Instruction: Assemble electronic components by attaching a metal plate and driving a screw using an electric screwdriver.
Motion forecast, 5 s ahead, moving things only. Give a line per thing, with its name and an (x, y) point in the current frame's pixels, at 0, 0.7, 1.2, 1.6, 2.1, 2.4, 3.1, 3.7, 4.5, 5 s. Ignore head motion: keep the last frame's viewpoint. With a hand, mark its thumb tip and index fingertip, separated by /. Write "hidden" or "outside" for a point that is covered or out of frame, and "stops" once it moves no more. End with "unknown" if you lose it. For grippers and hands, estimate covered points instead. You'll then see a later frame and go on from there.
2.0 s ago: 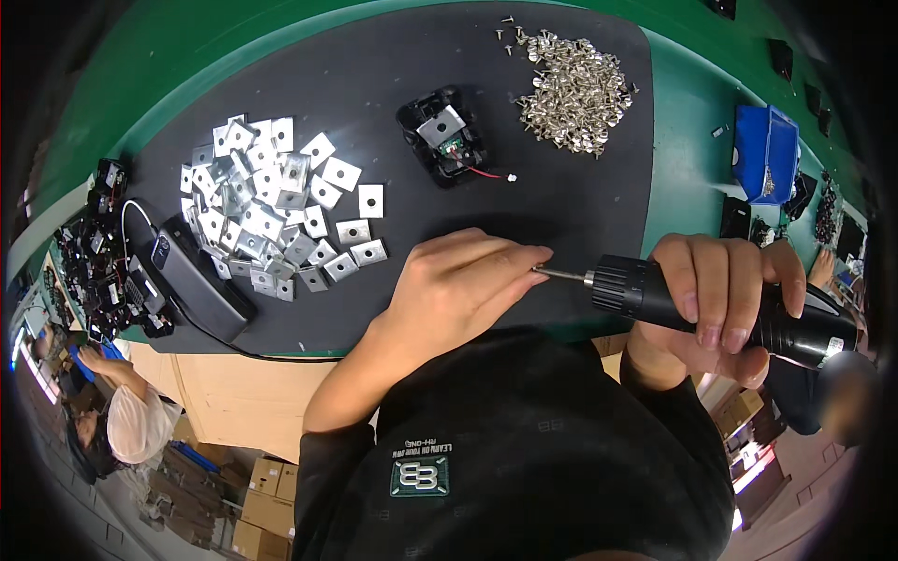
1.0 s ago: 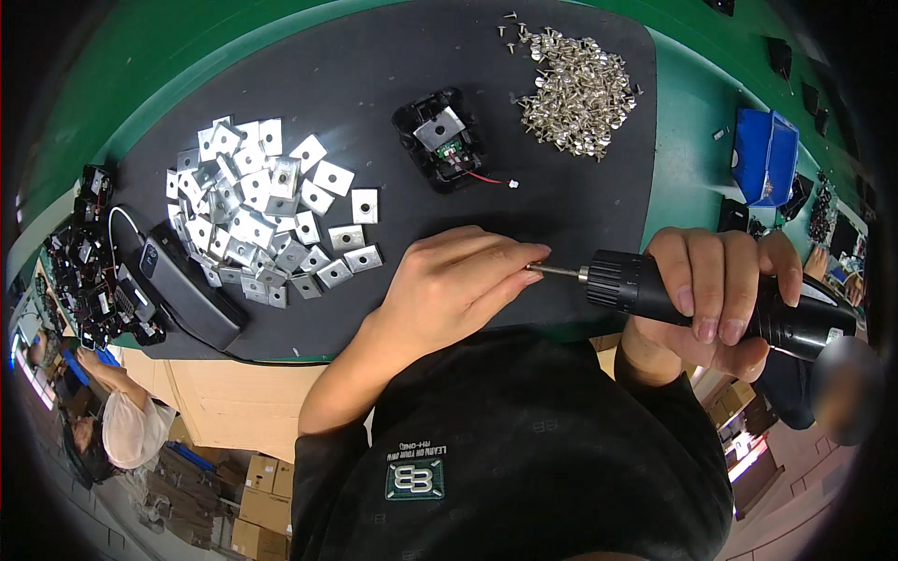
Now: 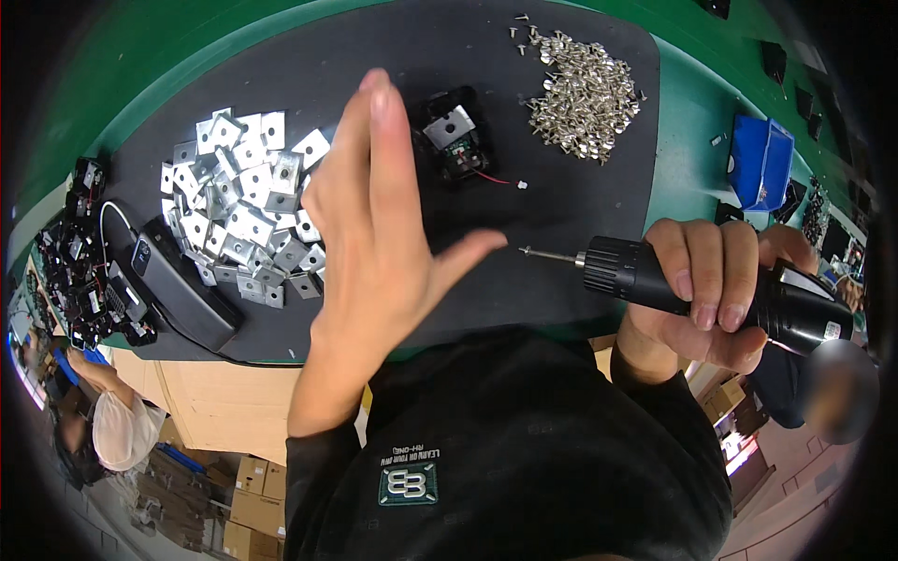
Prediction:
black electric screwdriver: (704, 286) (688, 219) (664, 215) (694, 206) (740, 85) (766, 165) (721, 223) (724, 326) (745, 333) (761, 318)
black housing with red wire: (452, 136) (469, 187) (472, 186) (480, 180) (483, 174) (447, 220) (77, 313) hidden hidden hidden
metal plate with hole: (449, 128) (479, 169) (477, 169) (479, 166) (478, 159) (429, 202) hidden hidden hidden hidden
metal plate with hole: hidden hidden hidden hidden hidden hidden hidden (194, 176) outside outside
left hand: (494, 238)/(436, 106) (464, 229)/(482, 130) (473, 224)/(480, 131) (488, 225)/(476, 125) (496, 229)/(472, 115) (477, 268)/(387, 138) (83, 275)/(54, 275) (209, 185)/(188, 178) outside outside
right hand: (754, 376)/(808, 273) (768, 329)/(815, 220) (722, 356)/(789, 271) (726, 330)/(809, 240) (749, 69)/(774, 20) (815, 186)/(825, 162) (766, 267)/(793, 194) (697, 378)/(747, 299) (704, 405)/(748, 347) (725, 386)/(764, 329)

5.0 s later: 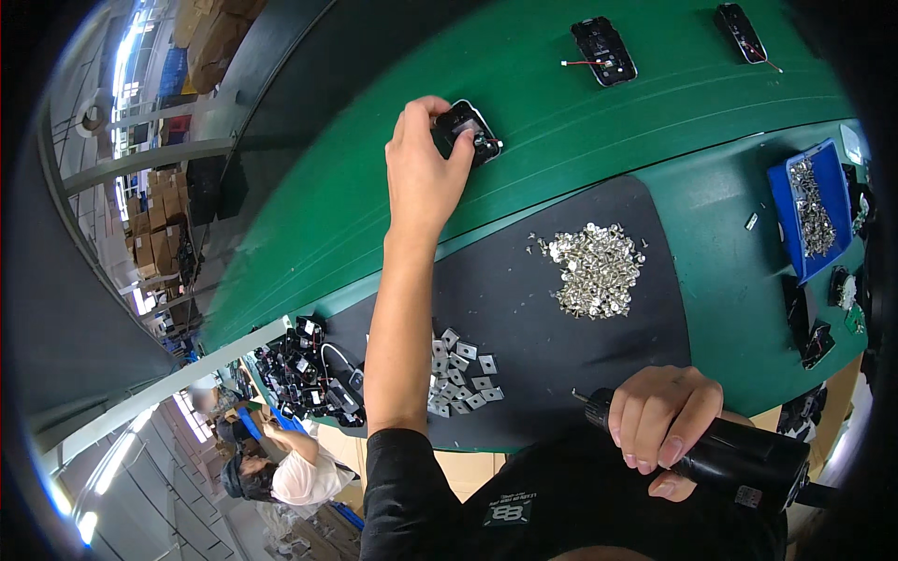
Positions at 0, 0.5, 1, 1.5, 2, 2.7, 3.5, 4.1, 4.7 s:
black electric screwdriver: (695, 445) (695, 426) (665, 451) (647, 458) (632, 454) (624, 441) (585, 419) (573, 410) (565, 421)
black housing with red wire: (469, 133) (504, 323) (524, 335) (524, 335) (524, 335) (524, 335) (545, 355) stops
metal plate with hole: (467, 129) (496, 312) (521, 331) (521, 331) (521, 331) (521, 331) (544, 345) (546, 345) (549, 336)
left hand: (464, 132)/(453, 115) (492, 308)/(484, 288) (578, 424)/(554, 396) (572, 412)/(562, 403) (571, 409)/(560, 402) (570, 408)/(549, 380) (564, 374)/(535, 321) (566, 374)/(537, 321) (565, 366)/(543, 316)
right hand: (642, 495)/(668, 458) (653, 481)/(687, 436) (668, 524)/(715, 471) (651, 531)/(695, 486) (636, 526)/(673, 478) (634, 513)/(668, 451) (584, 477)/(616, 433) (571, 472)/(595, 426) (555, 469)/(571, 453)

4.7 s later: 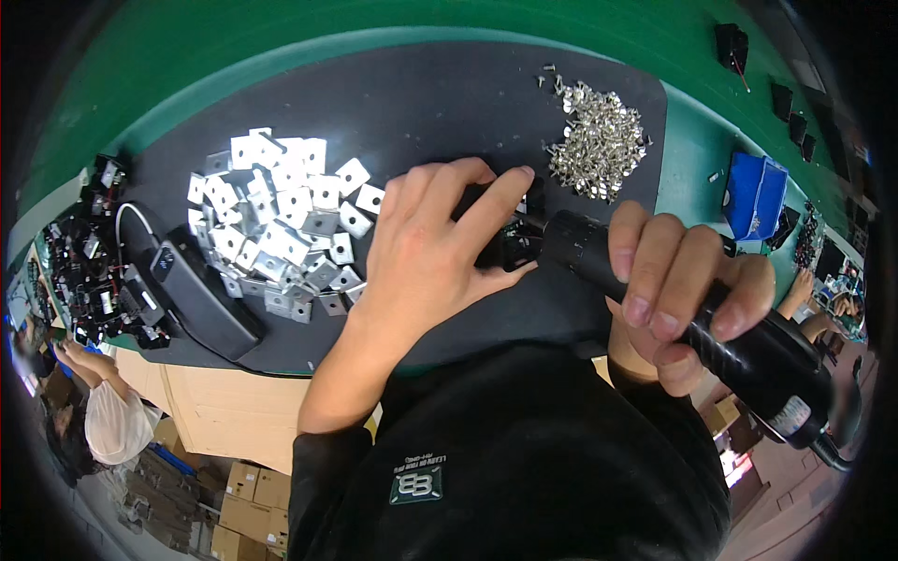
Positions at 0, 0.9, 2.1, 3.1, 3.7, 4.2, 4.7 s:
black electric screwdriver: (688, 302) (723, 297) (763, 282) (721, 369) (666, 478) (714, 407) (709, 351)
black housing with red wire: (508, 224) (116, 337) hidden hidden hidden hidden hidden
metal plate with hole: (519, 206) (110, 330) hidden hidden hidden hidden hidden
metal plate with hole: hidden hidden hidden (260, 197) (356, 329) (379, 247) outside
left hand: (508, 256)/(523, 177) (137, 311)/(102, 329) (274, 186)/(242, 143) (270, 206)/(246, 209) (354, 334)/(336, 332) (380, 256)/(359, 246) outside
right hand: (658, 379)/(726, 338) (746, 337)/(777, 286) (789, 318)/(814, 292) (678, 407)/(730, 374) (648, 497)/(693, 470) (690, 447)/(731, 393) (666, 403)/(708, 354)

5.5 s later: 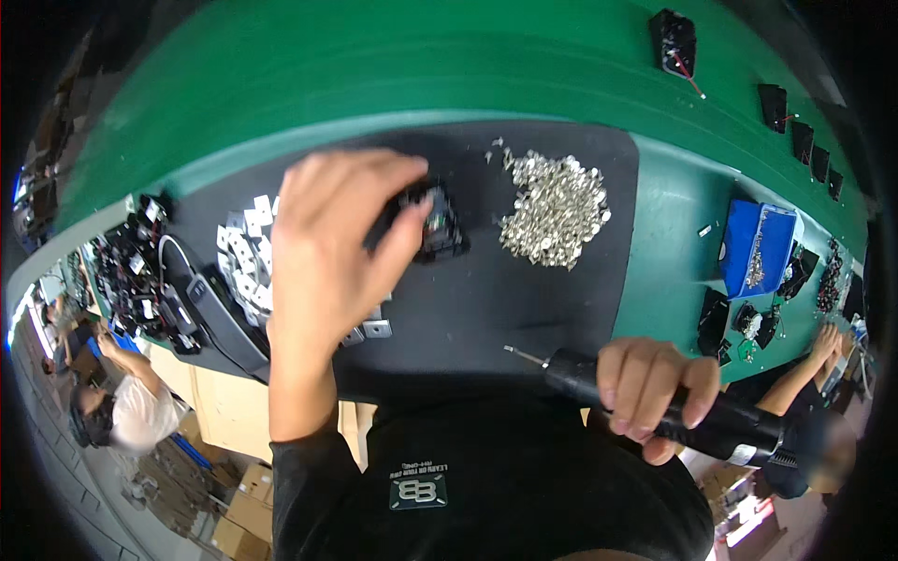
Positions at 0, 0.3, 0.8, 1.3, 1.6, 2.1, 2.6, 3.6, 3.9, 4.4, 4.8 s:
black electric screwdriver: (666, 407) (663, 382) (641, 416) (636, 422) (630, 436) (612, 480) (592, 506) (620, 479) (636, 432) (549, 374) (531, 349)
black housing with red wire: (434, 220) (427, 261) (427, 261) (427, 261) (427, 261) (427, 261) (427, 261) (427, 261) (427, 261) (455, 275) (456, 276)
metal plate with hole: (420, 208) (424, 253) (424, 253) (424, 253) (424, 253) (424, 253) (424, 253) (424, 253) (424, 253) (457, 262) (458, 263)
left hand: (410, 201)/(411, 165) (421, 284)/(421, 249) (491, 354)/(485, 341) (486, 371)/(479, 352) (479, 378)/(472, 360) (469, 401)/(462, 388) (473, 406)/(468, 396) (484, 386)/(482, 365) (449, 331)/(407, 237) (468, 306)/(450, 225) (470, 309)/(453, 226)
right hand: (646, 464)/(689, 420) (675, 448)/(727, 386) (661, 497)/(724, 433) (661, 515)/(728, 450) (657, 531)/(723, 470) outside/(696, 526) outside/(670, 560) (644, 536)/(741, 486) (650, 518)/(743, 469) (559, 448)/(641, 401) (547, 440)/(623, 368)

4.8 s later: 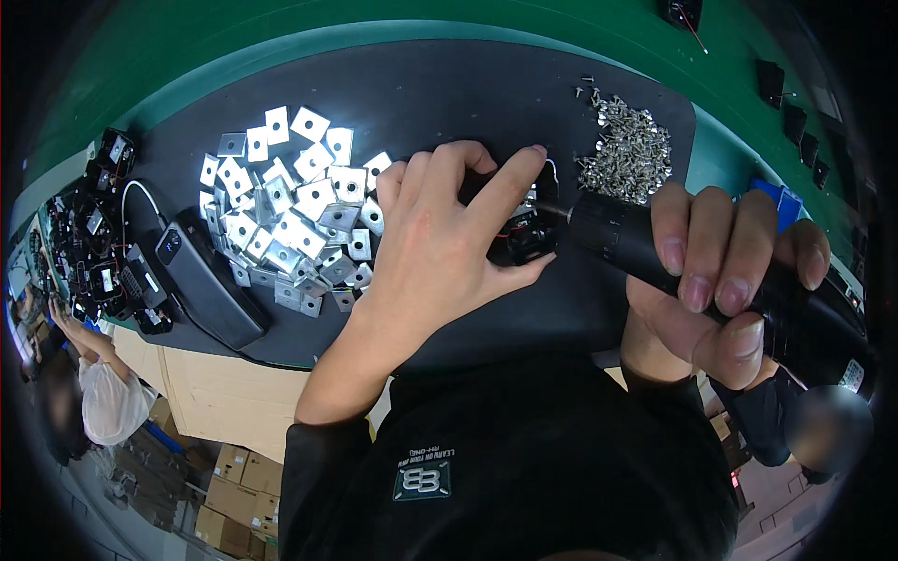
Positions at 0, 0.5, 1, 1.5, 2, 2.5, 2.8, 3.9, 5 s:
black electric screwdriver: (723, 273) (704, 267) (798, 198) (779, 140) (774, 244) (769, 272) (762, 281) (772, 341) (754, 324)
black housing with red wire: (522, 215) (519, 215) (537, 222) (518, 216) (104, 259) hidden hidden hidden hidden
metal plate with hole: hidden hidden hidden hidden hidden hidden (244, 225) outside (508, 144)
left hand: (525, 255)/(528, 157) (530, 254)/(534, 165) (537, 263)/(548, 170) (523, 260)/(531, 168) (144, 250)/(73, 249) (116, 259)/(75, 253) (257, 237)/(231, 220) outside (477, 148)/(483, 99)
right hand: (731, 365)/(821, 275) (672, 378)/(768, 325) unknown

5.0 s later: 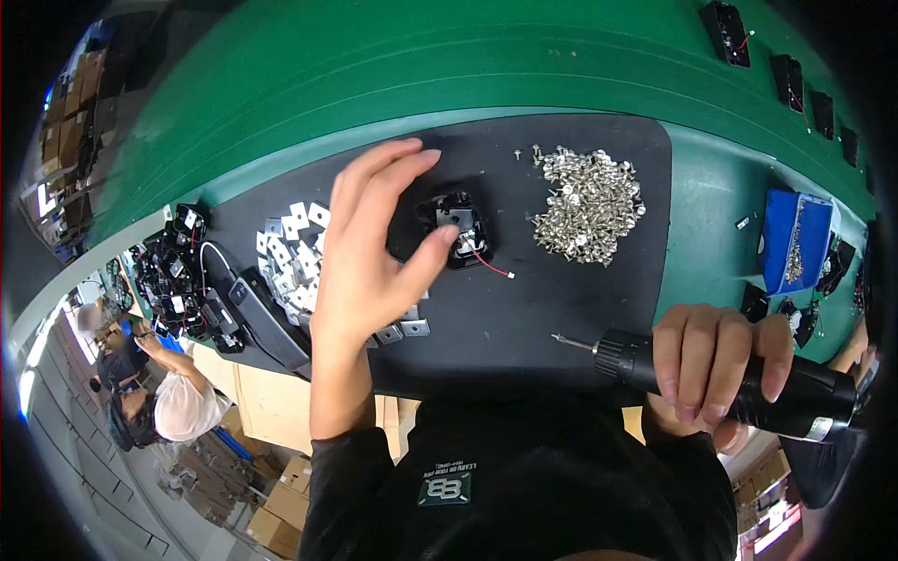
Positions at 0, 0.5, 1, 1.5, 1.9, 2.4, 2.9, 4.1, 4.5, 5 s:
black electric screwdriver: (723, 381) (688, 364) (663, 364) (638, 371) (620, 347) (614, 355) (622, 338) (562, 301) (521, 317) (675, 507)
metal plate with hole: (455, 220) (455, 220) (455, 220) (455, 220) (455, 220) (455, 220) hidden hidden hidden (471, 207)
left hand: (438, 221)/(431, 181) (513, 329)/(499, 298) (506, 336)/(494, 308) (483, 366)/(466, 305) (227, 476)/(276, 502) (241, 468)/(260, 483) (420, 330)/(339, 240) (485, 272)/(480, 189) (481, 272)/(479, 189) (499, 239)/(473, 171)
right hand: (706, 454)/(768, 389) (710, 459)/(788, 352) (685, 482)/(787, 358) (629, 496)/(743, 405) (596, 504)/(730, 424) (605, 497)/(664, 454) (605, 503)/(724, 414) (542, 431)/(635, 357) (487, 431)/(533, 418) unknown

